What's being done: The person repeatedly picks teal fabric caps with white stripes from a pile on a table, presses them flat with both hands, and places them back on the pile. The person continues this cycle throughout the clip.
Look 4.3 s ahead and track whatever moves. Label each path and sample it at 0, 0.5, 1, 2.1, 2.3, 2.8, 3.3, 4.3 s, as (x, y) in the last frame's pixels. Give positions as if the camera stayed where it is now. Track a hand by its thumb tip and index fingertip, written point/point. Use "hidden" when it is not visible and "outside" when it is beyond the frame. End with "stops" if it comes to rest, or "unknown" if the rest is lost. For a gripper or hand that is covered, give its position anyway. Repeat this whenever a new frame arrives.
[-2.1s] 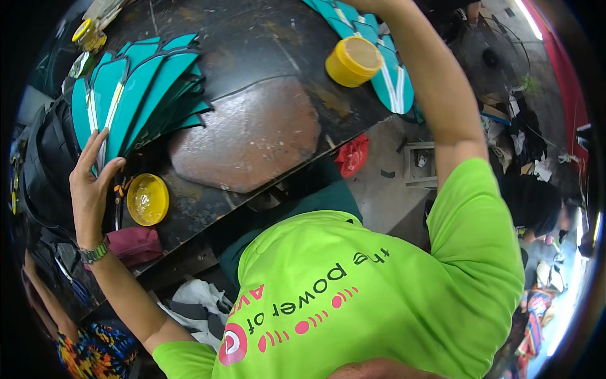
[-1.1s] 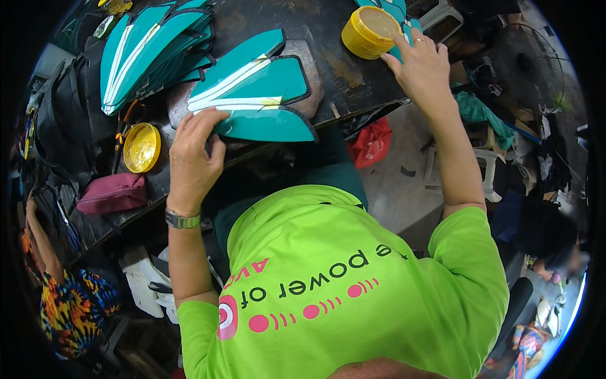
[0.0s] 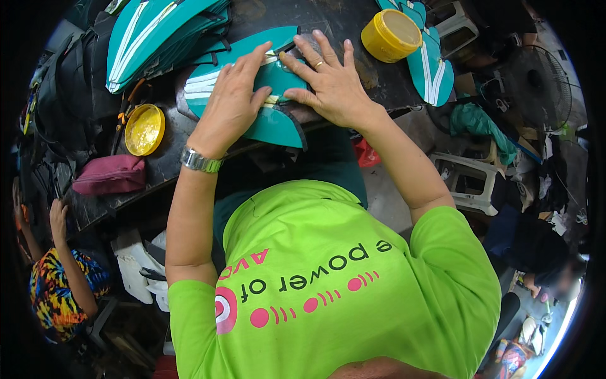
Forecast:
teal fabric piece with white stripes: (260, 83) (255, 85) (260, 85) (269, 92) (275, 95) (275, 94) (276, 94) (269, 72)
left hand: (266, 89)/(265, 44) (247, 93)/(245, 64) (240, 98)/(243, 68) (254, 106)/(254, 75) (262, 111)/(262, 77) (263, 110)/(263, 77) (264, 109)/(261, 77) (257, 84)/(253, 55)
right hand: (286, 96)/(280, 57) (281, 120)/(262, 92) (302, 93)/(291, 62) (350, 82)/(304, 77) (320, 53)/(309, 36) (294, 79)/(285, 48) (293, 84)/(278, 60) (312, 103)/(300, 77)

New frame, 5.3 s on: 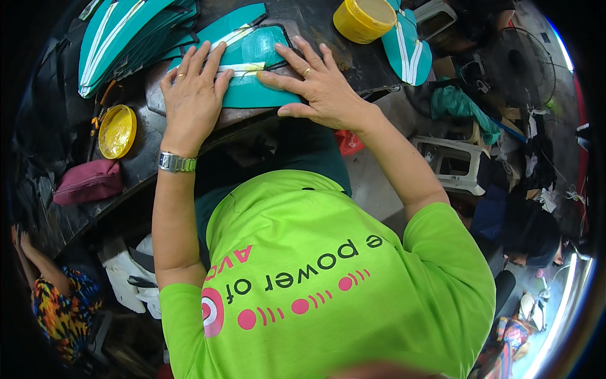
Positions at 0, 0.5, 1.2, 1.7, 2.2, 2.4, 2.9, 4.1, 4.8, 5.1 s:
teal fabric piece with white stripes: (241, 59) (245, 58) (230, 70) (230, 82) outside outside outside hidden hidden hidden
teal fabric piece with white stripes: (116, 36) (116, 36) (116, 36) (116, 36) (116, 36) (116, 36) (116, 36) (227, 75) (233, 77) (234, 78)
left hand: (227, 73)/(221, 45) (229, 77)/(220, 50) (206, 88)/(174, 58) (181, 83)/(169, 65) outside outside outside (208, 131)/(215, 100) (220, 94)/(216, 58) (217, 91)/(215, 58)
right hand: (280, 117)/(262, 83) (302, 117)/(297, 83) (262, 138)/(265, 88) (290, 129)/(287, 86) (317, 87)/(337, 49) (314, 93)/(333, 55) (315, 82)/(327, 50) (337, 36)/(337, 50) (247, 62)/(254, 23) (247, 58)/(237, 29)

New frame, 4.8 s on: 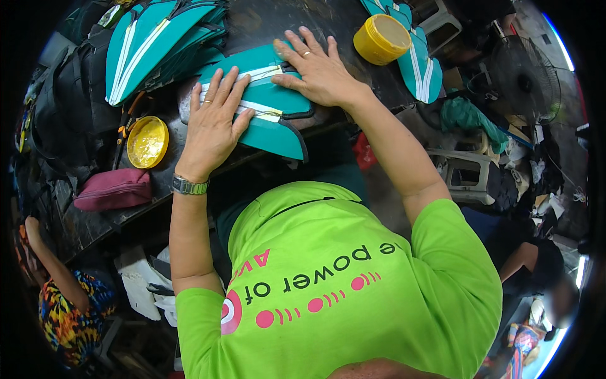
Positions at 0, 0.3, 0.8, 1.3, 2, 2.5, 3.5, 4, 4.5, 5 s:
teal fabric piece with white stripes: (260, 95) (261, 96) (257, 93) (261, 88) (262, 87) (261, 83) (258, 74) (263, 76) (260, 80) (254, 88)
left hand: (251, 111)/(246, 77) (248, 108)/(245, 76) (242, 102)/(245, 74) stops
right hand: (275, 82)/(279, 43) (274, 77)/(263, 48) (283, 138)/(259, 108) (305, 98)/(292, 71) (315, 88)/(294, 68) (324, 104)/(300, 85) (284, 142)/(267, 103) (303, 145)/(305, 98) (313, 140)/(307, 103) (311, 153)/(313, 103)

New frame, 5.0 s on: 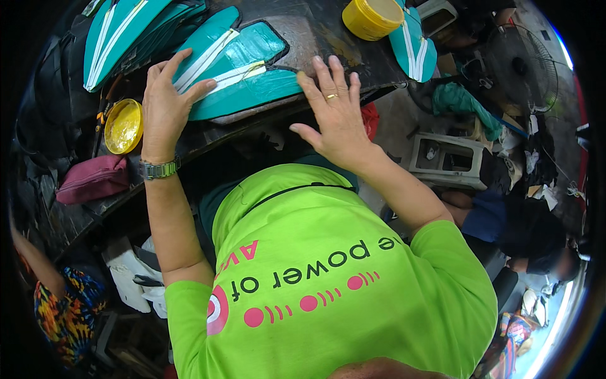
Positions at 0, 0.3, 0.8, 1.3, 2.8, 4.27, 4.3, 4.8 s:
teal fabric piece with white stripes: (235, 64) (228, 63) outside outside hidden hidden hidden hidden
teal fabric piece with white stripes: (117, 33) (117, 33) (117, 33) (117, 33) (240, 68) (241, 77) (241, 77) (246, 75)
left hand: (210, 82)/(189, 51) (198, 81)/(181, 51) outside outside (210, 115)/(228, 89) (227, 64)/(227, 37) stops
right hand: (295, 131)/(296, 78) (284, 136)/(270, 84) (313, 86)/(326, 45) (296, 100)/(310, 53) (354, 54)/(364, 57) (284, 140)/(256, 114) (289, 130)/(260, 105) (288, 114)/(264, 84)

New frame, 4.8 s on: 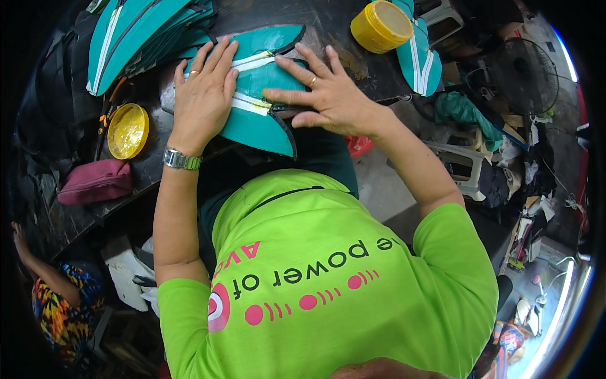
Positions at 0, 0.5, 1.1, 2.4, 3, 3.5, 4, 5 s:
teal fabric piece with white stripes: (252, 83) (255, 84) (257, 83) (259, 93) (249, 62) (243, 57) (238, 57) (242, 64)
left hand: (231, 72)/(234, 43) (230, 72)/(232, 43) (230, 72)/(231, 43) (237, 82)/(235, 53) (218, 59)/(215, 30) (217, 52)/(213, 35) (217, 52)/(214, 36) (216, 62)/(210, 48)
right hand: (293, 125)/(270, 94) (305, 109)/(295, 70) (302, 107)/(287, 77) (303, 56)/(293, 30) (399, 15)/(398, 9) (390, 39)/(403, 27) (272, 102)/(253, 73) (282, 125)/(312, 71)

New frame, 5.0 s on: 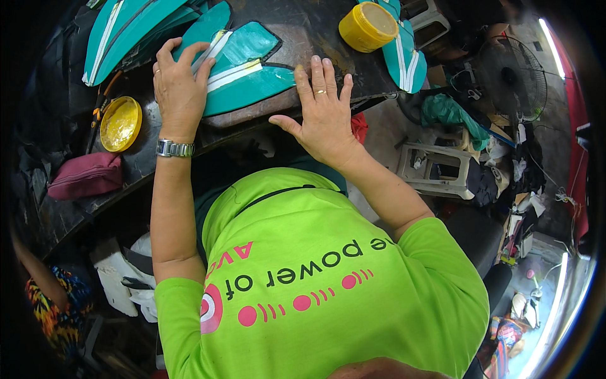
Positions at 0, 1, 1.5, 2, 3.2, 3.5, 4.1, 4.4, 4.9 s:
teal fabric piece with white stripes: (235, 61) (234, 61) (234, 65) (233, 63) outside outside outside stops
teal fabric piece with white stripes: (125, 27) (125, 27) (125, 27) (125, 27) (125, 27) (125, 27) (125, 27) (135, 11) (244, 68)
left hand: (209, 59)/(204, 45) (208, 59)/(203, 44) (206, 66)/(200, 45) (201, 75)/(192, 52) outside outside (171, 32)/outside (131, 39)/(128, 19) (227, 116)/(240, 96)
right hand: (272, 121)/(301, 69) (264, 129)/(278, 79) (269, 117)/(270, 70) (277, 115)/(260, 86) (306, 92)/(325, 51) (304, 93)/(322, 51) (308, 82)/(325, 43) (356, 45)/(346, 35) (383, 14)/(381, 11)

